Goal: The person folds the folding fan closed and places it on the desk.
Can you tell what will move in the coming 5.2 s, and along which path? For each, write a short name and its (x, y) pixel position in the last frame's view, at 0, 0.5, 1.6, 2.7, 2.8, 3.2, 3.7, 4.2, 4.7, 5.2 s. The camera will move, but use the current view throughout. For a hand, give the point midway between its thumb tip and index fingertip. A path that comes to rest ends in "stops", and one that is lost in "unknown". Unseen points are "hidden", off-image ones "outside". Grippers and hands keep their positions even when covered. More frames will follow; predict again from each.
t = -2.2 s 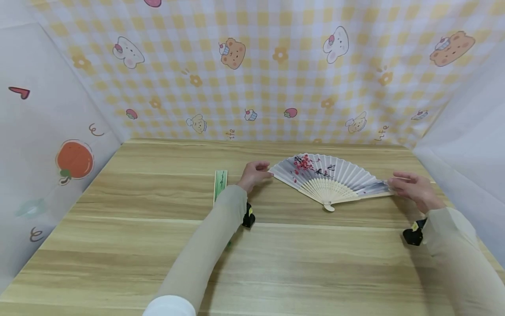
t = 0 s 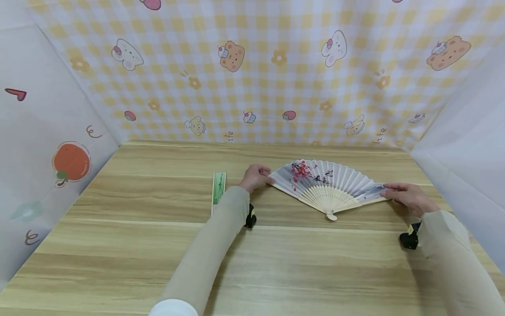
white folding fan with red blossoms: (326, 185) (326, 186) (320, 180) (315, 176) (315, 176) (313, 177) (310, 177) (308, 175) (302, 171) (298, 169)
left hand: (270, 177) (270, 177) (266, 172) (258, 171) (257, 171) (254, 172) (249, 173) (244, 175) (234, 170) (227, 169)
right hand: (382, 189) (383, 191) (385, 191) (383, 185) (383, 185) (381, 185) (378, 182) (378, 178) (370, 175) (367, 174)

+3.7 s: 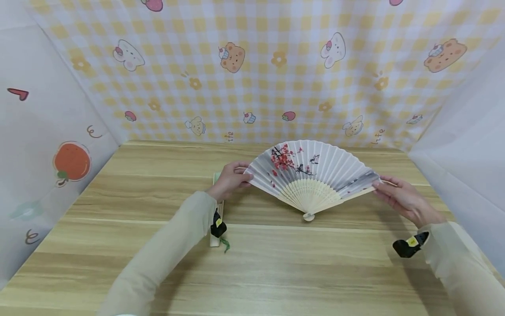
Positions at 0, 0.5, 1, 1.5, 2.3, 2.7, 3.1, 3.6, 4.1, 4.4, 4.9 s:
white folding fan with red blossoms: (309, 176) (306, 175) (300, 171) (296, 168) (295, 167) (293, 169) (290, 170) (290, 177) (290, 179) (289, 181) (289, 185)
left hand: (248, 172) (243, 174) (233, 170) (227, 169) (226, 166) (225, 167) (223, 167) (226, 168) (227, 168) (228, 168) (233, 168)
right hand: (375, 182) (375, 178) (367, 175) (365, 174) (361, 167) (356, 166) (354, 163) (351, 163) (350, 163) (348, 165) (344, 165)

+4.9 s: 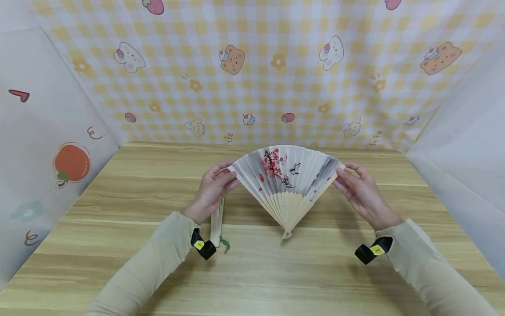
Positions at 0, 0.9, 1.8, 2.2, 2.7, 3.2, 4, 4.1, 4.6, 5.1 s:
white folding fan with red blossoms: (286, 187) (284, 192) (286, 196) (285, 200) (285, 203) (285, 205) stops
left hand: (231, 169) (238, 166) (249, 164) (253, 164) (258, 165) (263, 166) (268, 166) (268, 166) (273, 167) (276, 168)
right hand: (340, 168) (330, 166) (322, 166) (319, 167) (314, 169) (310, 169) (305, 170) (306, 170) (305, 169) (301, 169)

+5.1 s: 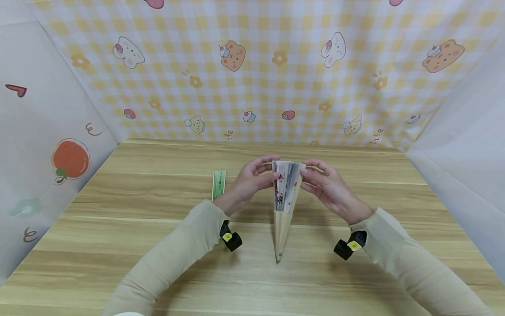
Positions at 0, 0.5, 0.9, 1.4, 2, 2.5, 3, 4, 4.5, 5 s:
white folding fan with red blossoms: (284, 206) (283, 208) (282, 209) (281, 209) (280, 210) (277, 212) (278, 209) (275, 205) stops
left hand: (277, 166) (279, 167) (280, 168) (281, 168) (281, 169) (281, 169) (277, 166) (272, 170) (267, 173) (266, 175)
right hand: (302, 168) (300, 168) (298, 168) (297, 168) (294, 168) (290, 167) (285, 162) (276, 167) (273, 170) (272, 173)

